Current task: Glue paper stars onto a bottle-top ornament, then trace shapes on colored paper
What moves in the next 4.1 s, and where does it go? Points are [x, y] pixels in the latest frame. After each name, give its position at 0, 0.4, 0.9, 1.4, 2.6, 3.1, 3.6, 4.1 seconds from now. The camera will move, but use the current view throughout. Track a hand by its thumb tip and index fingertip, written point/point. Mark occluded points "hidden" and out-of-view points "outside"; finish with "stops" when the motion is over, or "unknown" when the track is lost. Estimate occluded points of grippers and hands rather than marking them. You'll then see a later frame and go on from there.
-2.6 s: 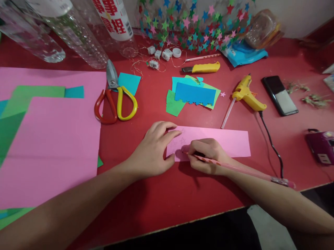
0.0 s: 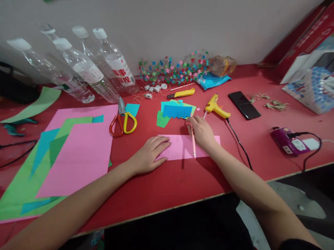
pink pencil: [193, 140] [202, 130] [213, 131] [195, 148] [143, 120] stops
scissors with red and yellow handles: [123, 117] [123, 117] [123, 117] [123, 117] [123, 117] [122, 115] [131, 118] [187, 117]
left hand: [167, 157]/[173, 145] [165, 158]/[172, 146] [169, 149]/[171, 135] [164, 144]/[165, 135] [162, 147]/[163, 136] [129, 125]/[126, 120] [127, 131]/[118, 128] [161, 146]/[158, 134]
right hand: [191, 125]/[187, 123] [209, 122]/[204, 117] [189, 124]/[187, 124] [181, 132]/[176, 132] [188, 137]/[186, 130] [187, 136]/[184, 131] [168, 135]/[167, 136] [184, 124]/[189, 123]

